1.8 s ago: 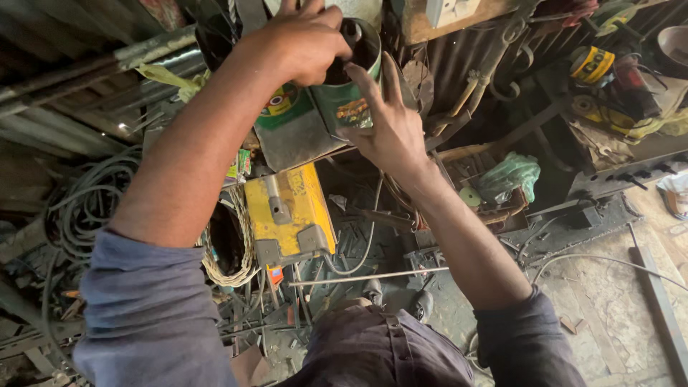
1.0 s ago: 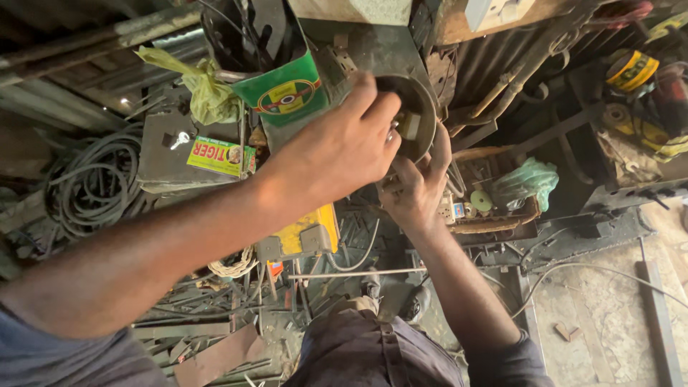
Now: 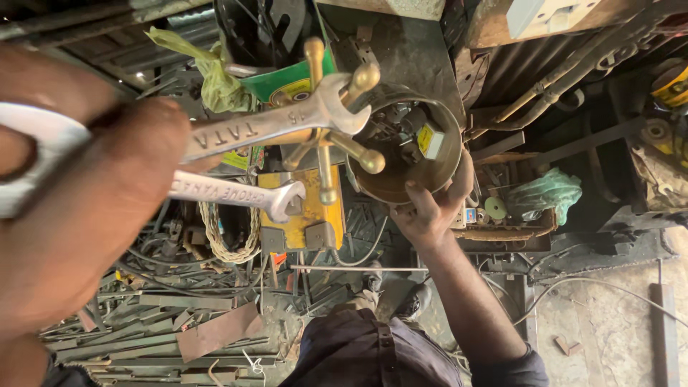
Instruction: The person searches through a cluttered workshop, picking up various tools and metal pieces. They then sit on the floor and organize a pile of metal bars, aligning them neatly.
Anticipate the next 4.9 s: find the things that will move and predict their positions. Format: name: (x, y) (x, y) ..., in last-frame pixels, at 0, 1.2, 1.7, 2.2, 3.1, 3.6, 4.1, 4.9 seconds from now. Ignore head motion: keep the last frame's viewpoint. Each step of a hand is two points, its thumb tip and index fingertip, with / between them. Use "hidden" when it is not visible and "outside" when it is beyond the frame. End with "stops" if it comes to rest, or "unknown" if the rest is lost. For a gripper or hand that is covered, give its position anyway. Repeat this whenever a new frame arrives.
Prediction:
round green tin can: (406, 145) (387, 128) (387, 94) (393, 50) (392, 109) stops
bunch of spanners and brass star key: (242, 140) (365, 124) (388, 31) stops
square green tin with yellow logo: (274, 54) (274, 54) (274, 54) (274, 54) (274, 54) (331, 92) (327, 94) (307, 87)
bunch of metal tools with flat plate: (269, 27) (269, 27) (269, 27) (269, 27) (269, 27) (269, 27) (269, 27) (268, 69)
left hand: (166, 107)/(169, 152) (344, 129)/(385, 68) unknown
right hand: (383, 174)/(416, 182) (383, 184)/(393, 164) (370, 158)/(388, 106) (373, 115)/(397, 51) (355, 155)/(382, 114) (336, 157)/(369, 97) (341, 129)/(369, 52) (291, 91)/(302, 34)

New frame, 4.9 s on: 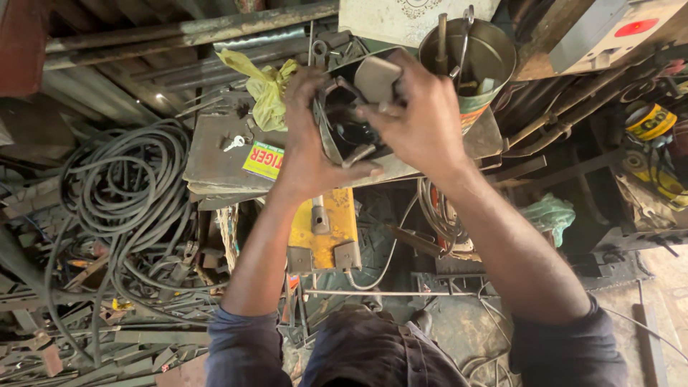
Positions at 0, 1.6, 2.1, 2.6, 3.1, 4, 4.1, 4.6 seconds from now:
bunch of metal tools with flat plate: (374, 86) (413, 98) hidden hidden hidden hidden hidden hidden
short rusty metal rod: hidden hidden hidden hidden hidden (471, 241) (496, 229) (634, 313)
left hand: (382, 169)/(322, 77) (374, 168)/(315, 78) (348, 99)/(334, 83) (253, 110)/(242, 116) (386, 195)/(385, 164) (353, 196)/(352, 164) (354, 196)/(349, 165) (358, 193)/(341, 167)
right hand: (365, 109)/(384, 61) (463, 61)/(479, 48) (444, 68)/(449, 56) (524, 161)/(522, 150) (483, 319)/(480, 308) (470, 236)/(471, 224) (484, 227)/(483, 215) outside/(677, 307)

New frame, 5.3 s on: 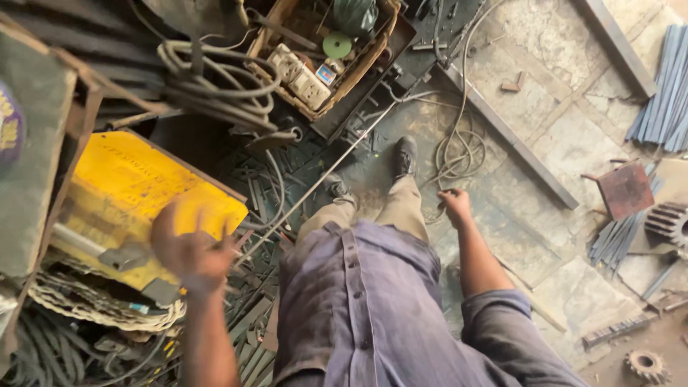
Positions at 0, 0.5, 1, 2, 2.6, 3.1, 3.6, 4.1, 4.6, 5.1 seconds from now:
green plastic bag: (355, 15) outside (335, 11) (270, 64) (287, 56) (276, 50) (274, 59) (270, 63) (271, 60) (270, 57)
white socket box: (299, 77) (299, 77) (299, 77) (299, 77) (310, 86) (302, 82) (278, 90) stops
green cutting disc: (338, 45) (338, 45) (338, 45) (338, 45) (338, 45) (338, 45) (338, 45) (342, 35) (347, 20) (352, 5)
short rusty metal rod: (446, 192) (437, 200) (441, 210) (437, 209) (435, 209) hidden hidden hidden hidden hidden
left hand: (226, 215)/(198, 204) (383, 15)/outside unknown
right hand: (436, 190)/(437, 189) (429, 198)/(430, 197) (433, 207)/(436, 208) (428, 207)/(431, 208) (427, 209)/(431, 210) (424, 195)/(424, 193) (350, 88)/(338, 88) (347, 64)/(333, 67) (383, 23)/(373, 12) (337, 64)/(334, 29)

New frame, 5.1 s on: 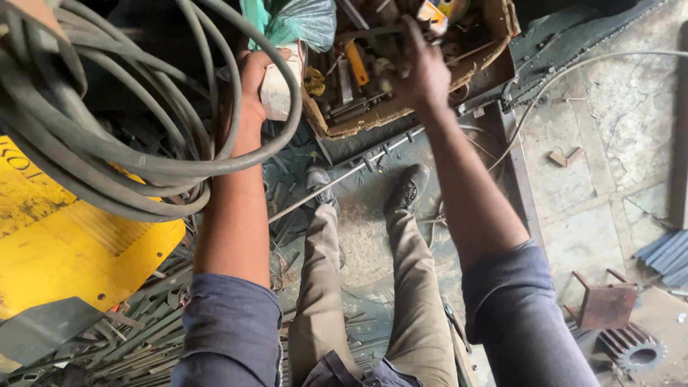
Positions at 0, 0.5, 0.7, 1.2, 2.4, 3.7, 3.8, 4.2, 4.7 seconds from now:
green plastic bag: (290, 24) (307, 19) (320, 24) (330, 30) (325, 34) (331, 41) stops
white socket box: (279, 86) (322, 94) (341, 99) (354, 106) (343, 96) (337, 102) stops
green cutting disc: (449, 6) (449, 6) (449, 6) outside outside stops
left hand: (279, 51)/(279, 57) (326, 60)/(287, 36) (342, 72)/(298, 38) (348, 79)/(317, 52) (342, 77)/(309, 54) unknown
right hand: (386, 71)/(404, 20) (347, 123)/(335, 111) (416, 92)/(409, 73) (440, 28)/outside (426, 79)/(443, 53) outside outside unknown

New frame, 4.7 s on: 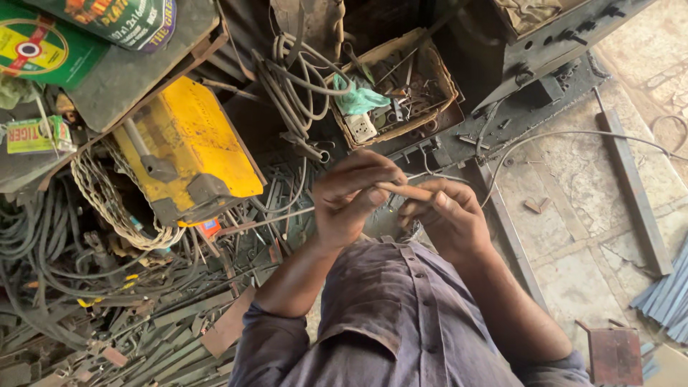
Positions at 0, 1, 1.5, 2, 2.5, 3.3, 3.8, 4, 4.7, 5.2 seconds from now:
short rusty metal rod: (404, 191) (446, 247) (491, 258) (596, 339) outside outside outside outside outside outside
left hand: (381, 192)/(392, 171) (435, 227)/(443, 229) (503, 248)/(501, 241) (627, 344)/(635, 344) outside outside outside outside outside outside
right hand: (443, 196)/(413, 192) (458, 249)/(432, 258) (477, 276)/(476, 262) (573, 345)/(553, 333) outside outside outside outside outside outside

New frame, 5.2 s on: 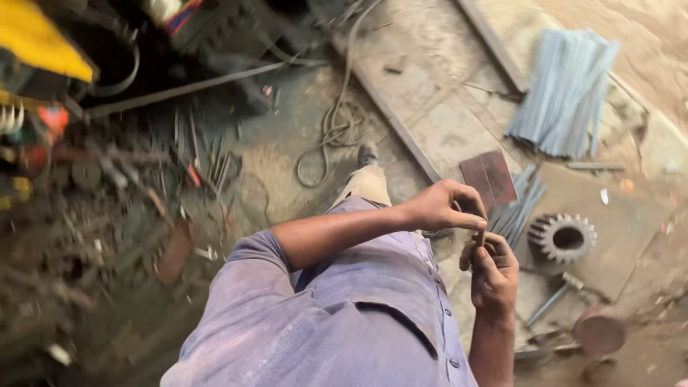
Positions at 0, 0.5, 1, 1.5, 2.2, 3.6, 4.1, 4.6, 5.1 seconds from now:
short rusty metal rod: (480, 236) (375, 114) (309, 40) outside outside outside outside hidden hidden
left hand: (480, 225)/(481, 221) (360, 100)/(359, 92) (291, 23)/(286, 17) outside outside outside outside outside outside
right hand: (482, 248)/(478, 236) (379, 129)/(387, 119) (325, 53)/(324, 59) outside outside outside outside outside outside

